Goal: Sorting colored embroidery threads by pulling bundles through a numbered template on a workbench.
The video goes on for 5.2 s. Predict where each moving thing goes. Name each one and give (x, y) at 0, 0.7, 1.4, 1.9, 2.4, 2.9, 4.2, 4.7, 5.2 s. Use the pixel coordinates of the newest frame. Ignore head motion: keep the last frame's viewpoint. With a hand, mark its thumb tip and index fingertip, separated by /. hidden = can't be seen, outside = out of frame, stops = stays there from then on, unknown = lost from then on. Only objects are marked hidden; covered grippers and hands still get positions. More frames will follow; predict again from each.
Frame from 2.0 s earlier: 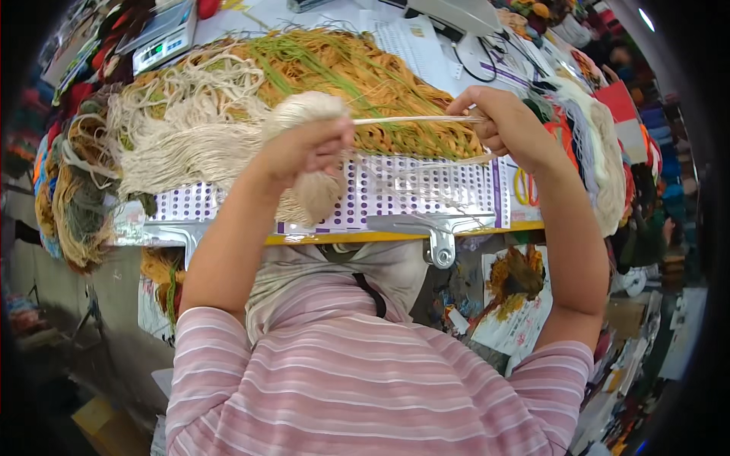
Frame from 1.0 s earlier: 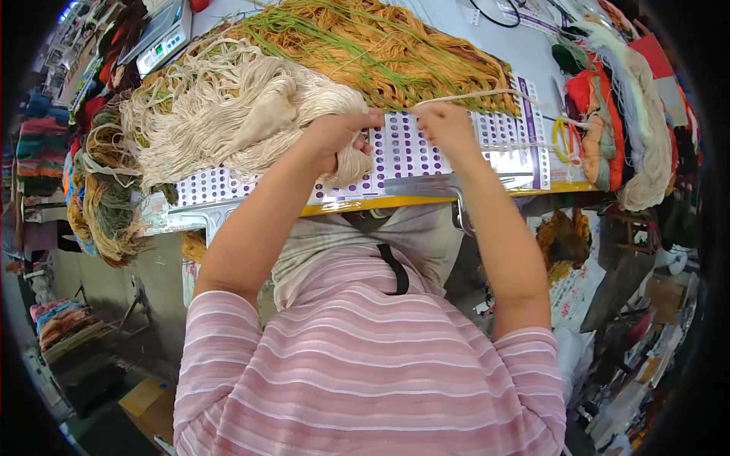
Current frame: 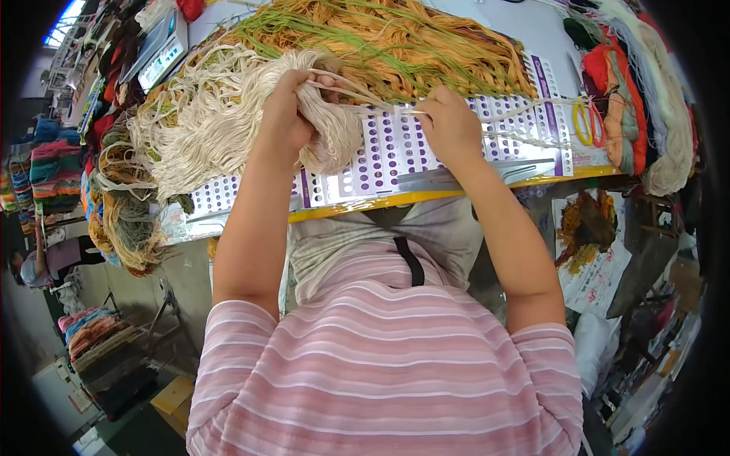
large cream thread skein: (279, 97) (256, 107) (294, 115) (276, 119) (272, 113) (265, 114) (255, 136) stops
thin bunch of cream threads: (394, 108) (354, 98) hidden hidden hidden hidden hidden hidden hidden
left hand: (311, 71)/(327, 76) (210, 65)/(216, 59) (319, 90)/(376, 78) (297, 104)/(359, 78) (295, 114)/(329, 74) (314, 133)/(318, 98) (308, 154)/(315, 89) (290, 149)/(311, 84) (300, 148)/(316, 89)
right hand: (422, 116)/(421, 111) (427, 110)/(419, 100) (361, 133)/(351, 124) (359, 139)/(353, 137) (360, 146)/(354, 140) (354, 155)/(349, 150) (334, 164)/(340, 163) (345, 164)/(333, 160) (358, 146)/(355, 154)

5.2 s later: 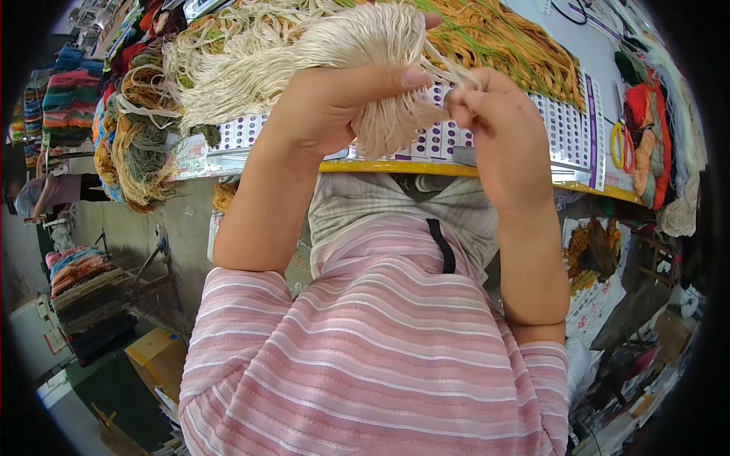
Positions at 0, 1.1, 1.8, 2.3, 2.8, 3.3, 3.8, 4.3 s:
large cream thread skein: (354, 46) (361, 36) (235, 95) (240, 67) (295, 31) (371, 60) (387, 59) (384, 42)
thin bunch of cream threads: (454, 73) (456, 68) (634, 142) (663, 187) (624, 154) (543, 110) (485, 98) (469, 83)
left hand: (418, 67)/(431, 27) (438, 60)/(437, 16) (146, 70)/(144, 85) (164, 19)/(179, 3) (371, 18)/(380, 15) (474, 93)/(470, 106) (456, 74)/(449, 87) (444, 44)/(455, 44)
right hand: (462, 90)/(456, 97) (447, 88)/(446, 90) (662, 157)/(659, 146) unknown

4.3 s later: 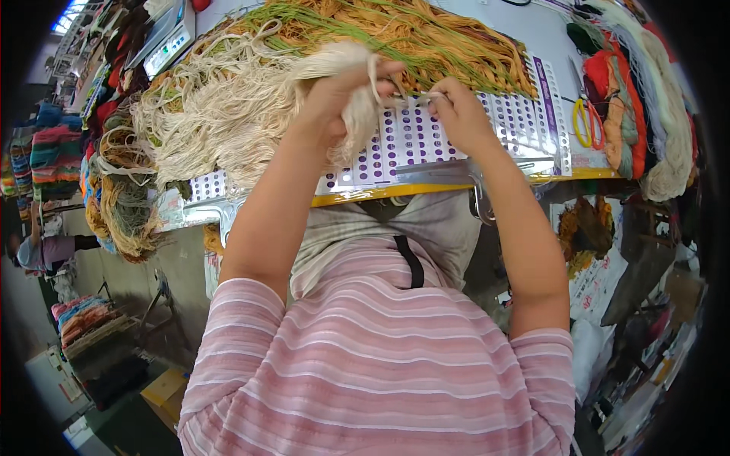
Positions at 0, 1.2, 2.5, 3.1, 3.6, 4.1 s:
large cream thread skein: (314, 80) (297, 88) (273, 102) (266, 97) (276, 100) (272, 102)
thin bunch of cream threads: hidden hidden (355, 117) (344, 106) (362, 96) (352, 106)
left hand: (371, 67)/(383, 65) (327, 66)/(369, 57) (328, 103)/(335, 52) (320, 97)/(331, 47) (297, 90)/(350, 56) (325, 114)/(339, 53)
right hand: (435, 100)/(433, 98) (359, 106)/(352, 102) (361, 131)/(357, 134) (354, 126)/(350, 129) (353, 104)/(348, 97) (339, 136)/(343, 136)

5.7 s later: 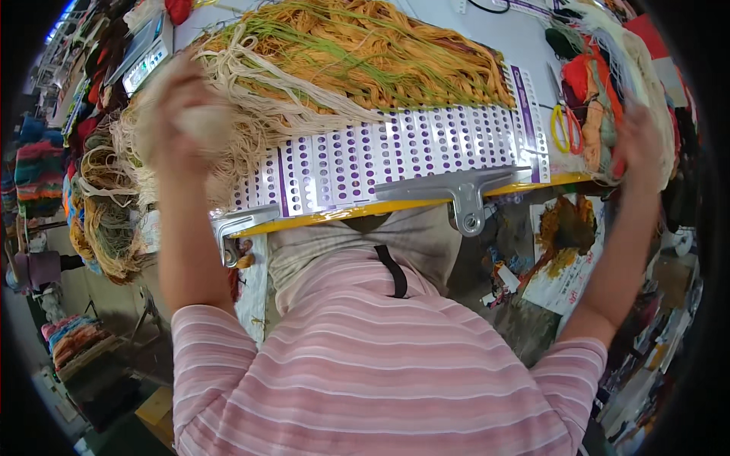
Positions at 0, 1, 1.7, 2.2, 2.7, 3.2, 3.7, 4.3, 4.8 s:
large cream thread skein: (200, 128) (293, 96) (300, 89) (262, 75) (297, 120) (299, 127) (304, 131) (299, 131) (298, 124)
thin bunch of cream threads: (599, 177) (407, 118) (402, 112) (364, 107) hidden hidden hidden hidden hidden
thin bunch of cream threads: hidden hidden hidden hidden (355, 123) (362, 176) (370, 175) (375, 172) (385, 149)
left hand: (179, 77)/(189, 63) (360, 91)/(364, 98) (319, 83)/(318, 78) (281, 47)/(299, 44) (327, 123)/(363, 93) (356, 141)/(366, 96) (357, 143)/(372, 100) (360, 148)/(378, 101) (357, 154)/(381, 114)
right hand: (645, 116)/(633, 103) (434, 127)/(430, 113) (436, 122)/(431, 110) (408, 123)/(413, 107) (373, 150)/(360, 142) (382, 166)/(366, 169) (388, 175)/(373, 175) (395, 173)/(377, 169) (385, 173)/(372, 174)

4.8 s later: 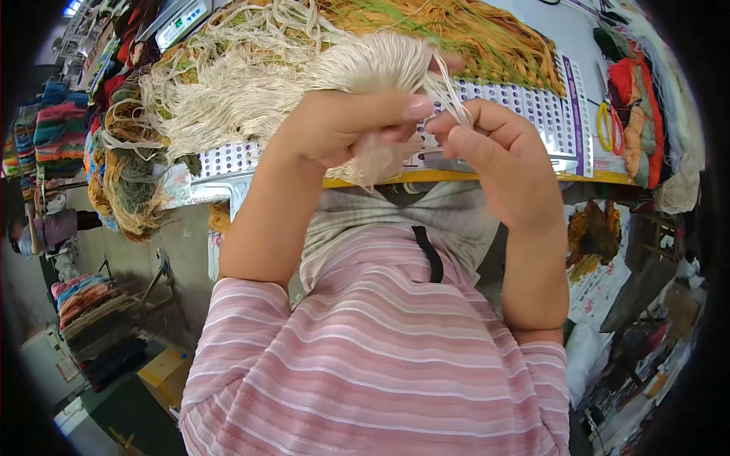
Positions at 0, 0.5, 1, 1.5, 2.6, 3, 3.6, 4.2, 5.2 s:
large cream thread skein: (359, 66) (201, 118) (356, 68) (361, 71) (373, 51) (241, 49) (388, 57) (378, 51) (370, 51)
thin bunch of cream threads: (454, 103) (642, 198) (532, 81) (489, 85) (470, 98) (408, 60) hidden hidden hidden
thin bunch of cream threads: hidden hidden hidden hidden hidden hidden (447, 67) (460, 87) (462, 87)
left hand: (429, 101)/(447, 69) (107, 111)/(111, 96) (459, 87)/(461, 89) (472, 91)/(470, 102) (420, 44)/(418, 60) outside (422, 40)/(460, 44) (453, 83)/(446, 20) (439, 90)/(438, 23)
right hand: (454, 128)/(436, 129) (683, 213)/(685, 201) (498, 78)/(491, 77) (481, 95)/(482, 91) (484, 100)/(485, 90) (477, 95)/(480, 88) (457, 94)/(441, 92) (457, 113)/(438, 116) (470, 111)/(446, 107)

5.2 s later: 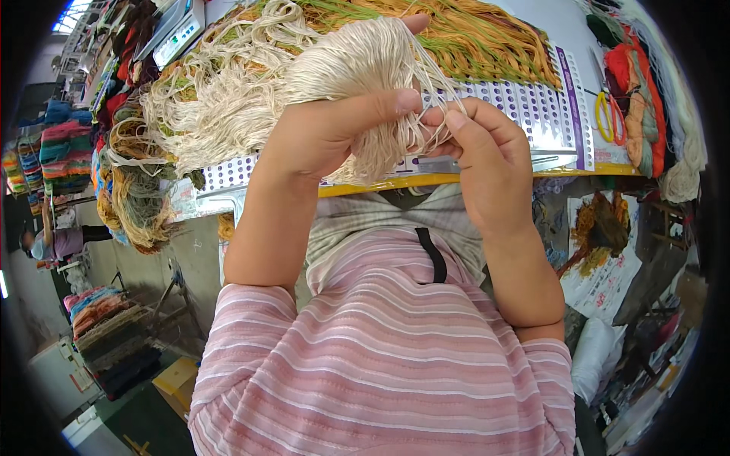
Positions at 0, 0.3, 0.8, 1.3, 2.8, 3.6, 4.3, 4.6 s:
large cream thread skein: (348, 65) (354, 64) (351, 61) (346, 64) (205, 102) (370, 72) (378, 47) (390, 67)
thin bunch of cream threads: (443, 91) (444, 91) (442, 89) (442, 96) (627, 236) (549, 111) (466, 83) (491, 93)
left hand: (415, 99)/(414, 29) (418, 96)/(417, 26) (422, 91)/(416, 16) (414, 103)/(405, 25) (139, 87)/(141, 67) (477, 93)/(475, 105) (412, 26)/(424, 30) (483, 92)/(482, 85)
right hand: (452, 115)/(428, 114) (457, 116)/(433, 114) (438, 121)/(426, 119) (427, 117)/(430, 117) unknown

